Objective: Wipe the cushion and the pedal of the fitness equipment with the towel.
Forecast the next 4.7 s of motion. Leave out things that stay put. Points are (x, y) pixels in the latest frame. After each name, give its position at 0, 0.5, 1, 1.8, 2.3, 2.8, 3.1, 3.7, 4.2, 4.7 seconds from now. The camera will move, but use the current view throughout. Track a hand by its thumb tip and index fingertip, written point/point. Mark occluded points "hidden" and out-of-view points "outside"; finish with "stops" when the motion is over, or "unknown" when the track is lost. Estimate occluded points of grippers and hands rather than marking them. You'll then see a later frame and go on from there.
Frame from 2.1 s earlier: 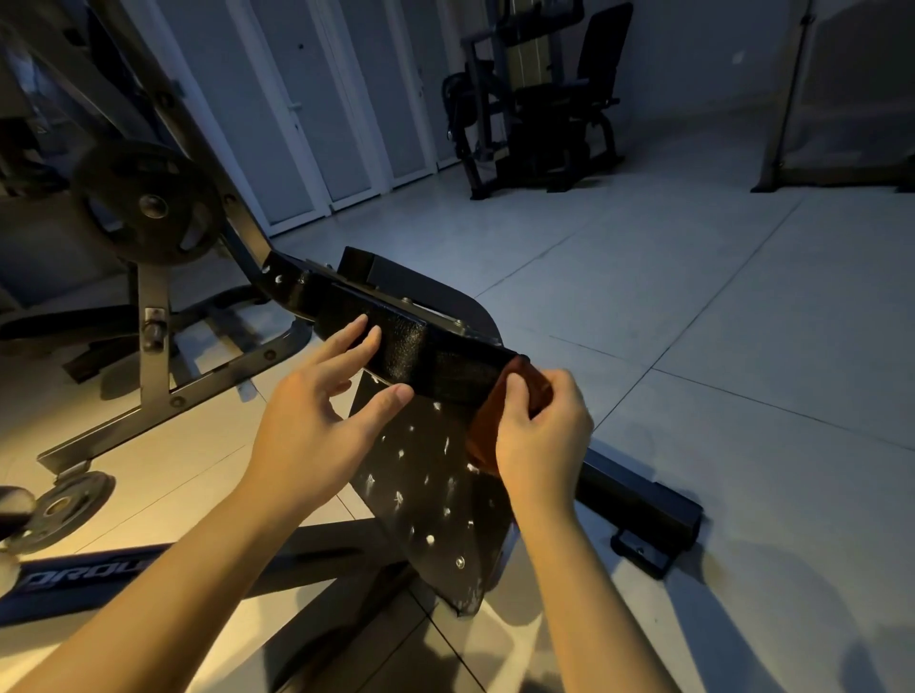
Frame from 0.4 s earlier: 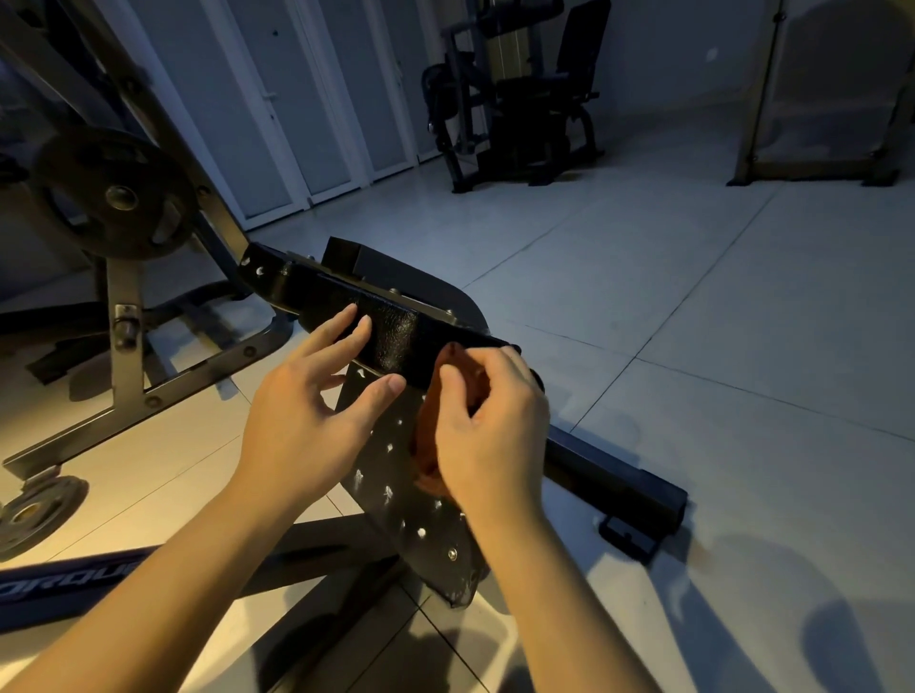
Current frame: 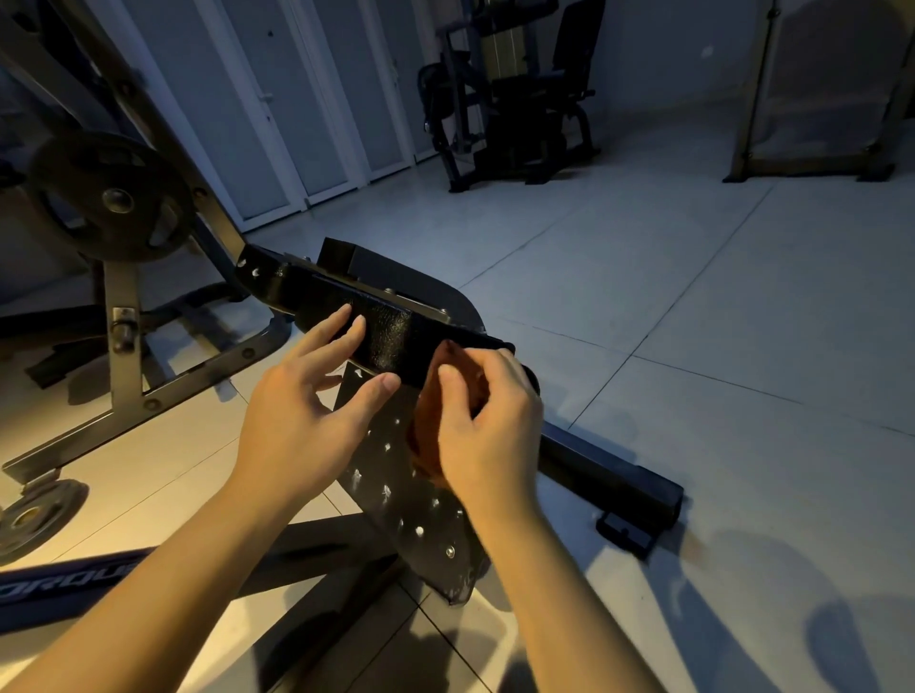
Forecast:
small reddish-brown towel: (436, 402) (526, 377) (549, 376) (418, 361) (459, 386) (441, 502) (444, 545) (444, 519) (447, 501) (466, 460)
left hand: (394, 373)/(364, 308) (393, 373)/(364, 307) (383, 371)/(362, 306) (329, 377)/(362, 309) (348, 397)/(359, 318) (428, 542)/(421, 461) (427, 524)/(424, 516) (394, 500)/(401, 516) (422, 502)/(419, 506) (413, 531)/(418, 527)
right hand: (450, 364)/(450, 354) (553, 357)/(556, 352) (584, 339)/(581, 333) (442, 367)/(443, 349) (483, 363)/(481, 355) (457, 448)/(467, 445) (450, 486)/(453, 477) (459, 487)/(460, 471) (459, 446)/(457, 429) (458, 546)/(451, 500)

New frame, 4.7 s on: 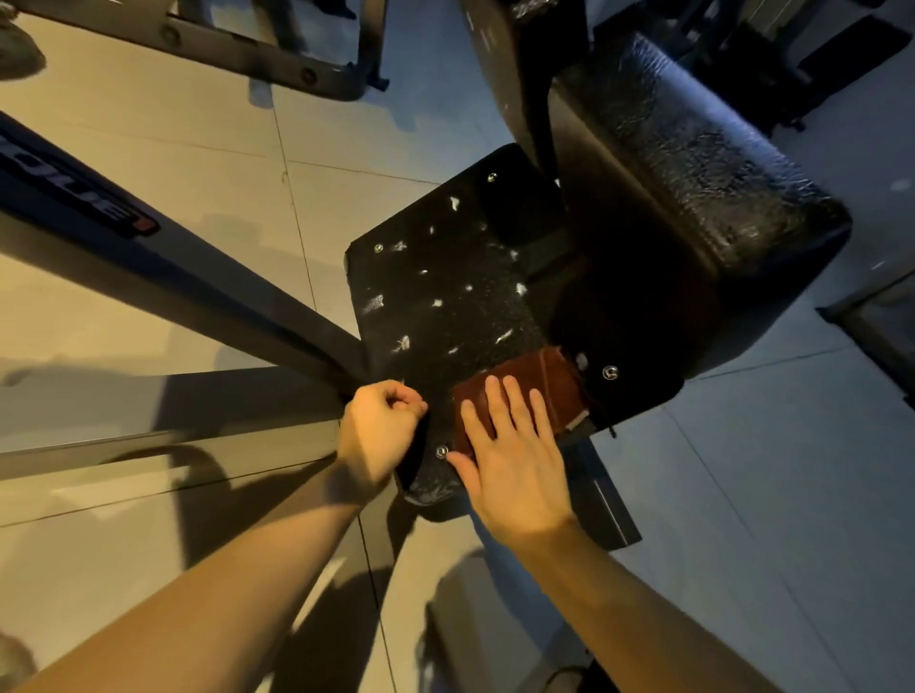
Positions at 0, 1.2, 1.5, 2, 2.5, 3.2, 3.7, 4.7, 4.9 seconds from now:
small reddish-brown towel: (525, 386) (470, 349) (478, 375) (506, 384) (540, 323) (534, 303) (564, 297) (453, 340) (567, 334)
left hand: (417, 405)/(429, 407) (402, 450)/(388, 414) (425, 392)/(447, 378) (487, 407)/(481, 378) (526, 342)/(524, 316) (511, 322)/(510, 297) (543, 327)/(544, 304) (434, 362)/(439, 331) (534, 348)/(548, 317)
right hand: (459, 455)/(477, 407) (426, 408)/(434, 365) (459, 450)/(460, 395) (563, 465)/(566, 406) (556, 463)/(566, 412) (517, 455)/(570, 395) (547, 457)/(607, 393) (540, 443)/(607, 393) (546, 454)/(609, 393)

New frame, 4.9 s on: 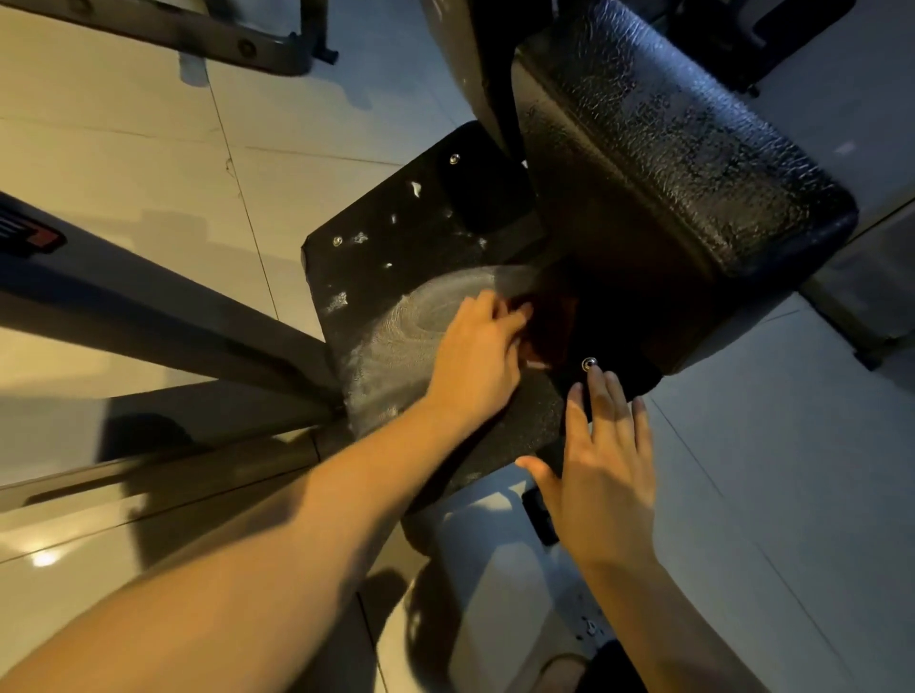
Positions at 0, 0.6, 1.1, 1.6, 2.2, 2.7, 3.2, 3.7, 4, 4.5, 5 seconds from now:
small reddish-brown towel: (543, 326) (501, 325) (544, 364) (578, 342) (509, 331) (498, 358) (480, 370) (436, 364) (472, 395) (490, 377) (543, 333)
left hand: (510, 342)/(523, 308) (464, 342)/(479, 306) (534, 375)/(537, 348) (559, 356)/(571, 329) (497, 342)/(500, 319) (482, 373)/(488, 347) (460, 386)/(466, 360) (420, 381)/(422, 356) (463, 418)/(466, 390) (479, 390)/(481, 363) (524, 345)/(531, 322)
right hand: (528, 452)/(589, 385) (524, 451)/(586, 385) (525, 451)/(584, 386) (515, 448)/(580, 385) (525, 437)/(609, 376) (525, 437)/(608, 379) (522, 445)/(605, 379) stops

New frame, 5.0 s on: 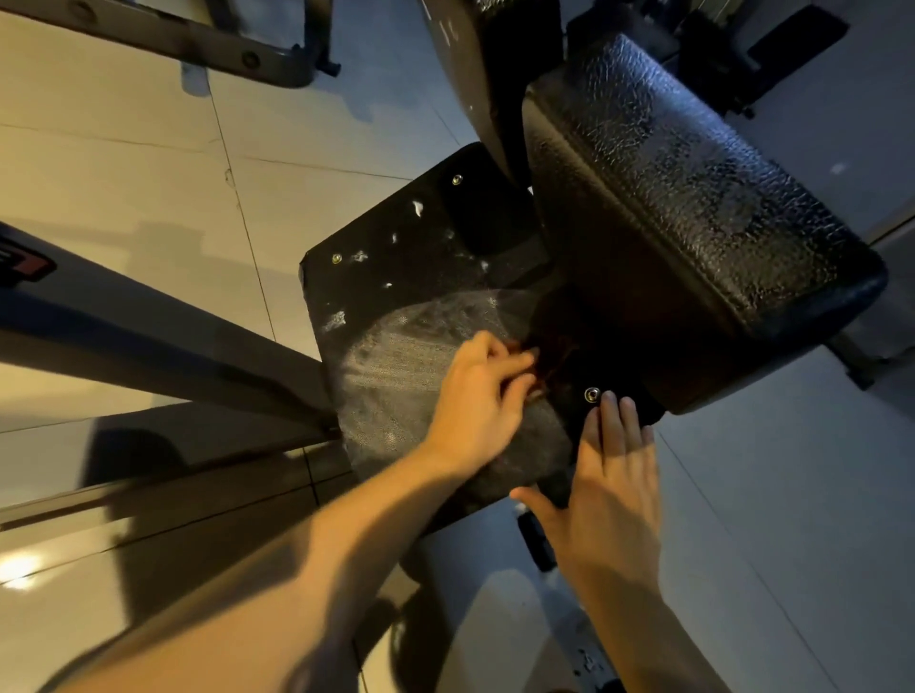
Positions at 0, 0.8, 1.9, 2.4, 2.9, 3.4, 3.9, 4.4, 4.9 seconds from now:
small reddish-brown towel: (546, 360) (526, 327) (531, 313) (534, 295) (403, 314) (519, 302) (550, 366) (553, 388) (428, 400)
left hand: (526, 373)/(533, 348) (516, 352)/(519, 329) (533, 333)/(521, 315) (550, 323)/(541, 308) (408, 328)/(399, 316) (503, 318)/(498, 301) (553, 378)/(551, 358) (547, 397)/(545, 375) (429, 418)/(418, 398)
right hand: (517, 479)/(601, 410) (513, 489)/(597, 417) (512, 487)/(599, 416) (514, 503)/(596, 415) (509, 489)/(594, 411) (510, 485)/(594, 413) (511, 486)/(595, 412) (512, 489)/(596, 409) (505, 482)/(591, 403)

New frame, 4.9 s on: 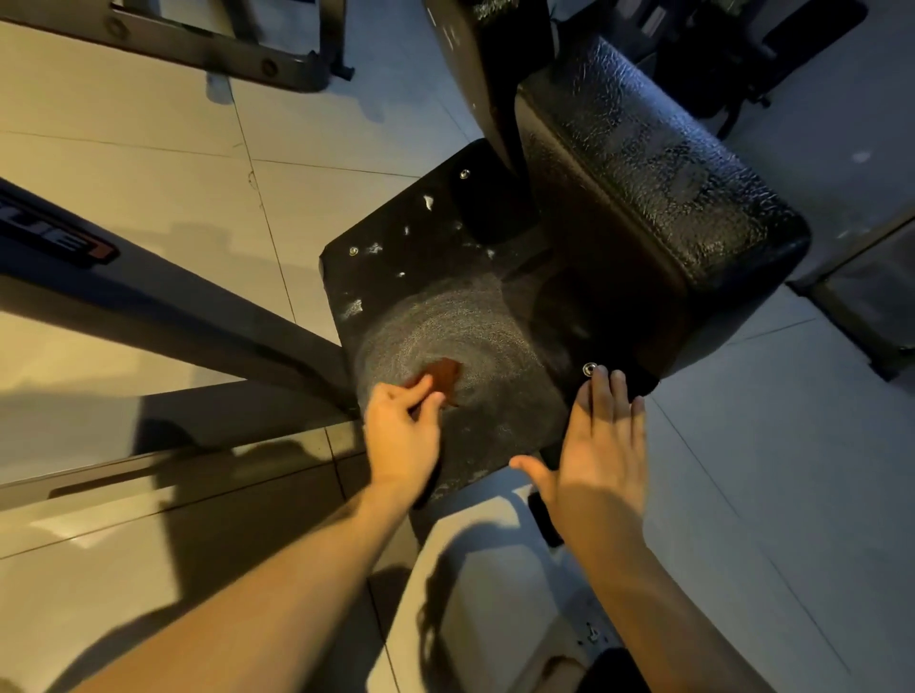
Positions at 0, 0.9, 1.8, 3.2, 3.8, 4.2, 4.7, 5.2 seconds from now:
small reddish-brown towel: (439, 379) (549, 383) (479, 401) (583, 354) (513, 279) (494, 280) (449, 298) (451, 341)
left hand: (439, 395)/(429, 377) (538, 393)/(543, 369) (474, 417)/(471, 393) (575, 375)/(578, 354) (502, 285)/(498, 273) (488, 283)/(487, 272) (445, 309)/(442, 294) (443, 354)/(442, 332)
right hand: (510, 451)/(590, 378) (544, 453)/(597, 387) (534, 446)/(596, 386) (526, 449)/(586, 385) stops

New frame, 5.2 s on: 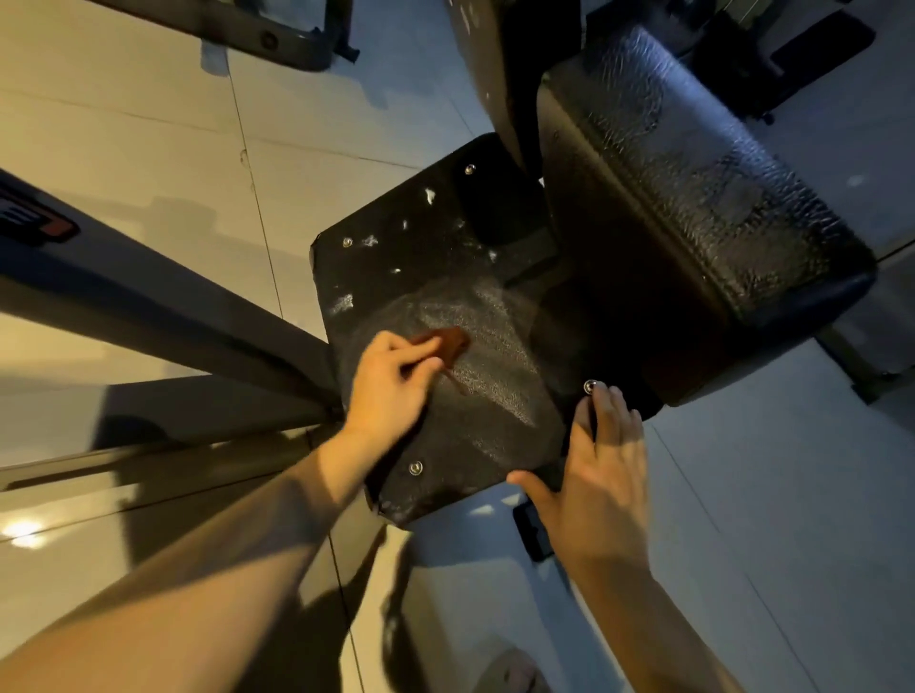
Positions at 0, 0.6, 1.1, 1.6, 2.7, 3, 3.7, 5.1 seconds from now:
small reddish-brown towel: (445, 344) (395, 360) (400, 340) (403, 313) (553, 363) (428, 310) (399, 351) (441, 342)
left hand: (435, 357)/(436, 334) (385, 376)/(379, 355) (395, 355)/(388, 338) (400, 325)/(395, 309) (532, 369)/(538, 350) (420, 320)/(418, 301) (386, 366)/(381, 344) (435, 364)/(430, 338)
right hand: (516, 459)/(591, 404) (513, 472)/(590, 403) (510, 462)/(588, 406) (507, 468)/(587, 407) (501, 480)/(583, 407) (500, 474)/(583, 408) (504, 465)/(584, 403) (505, 464)/(587, 398)

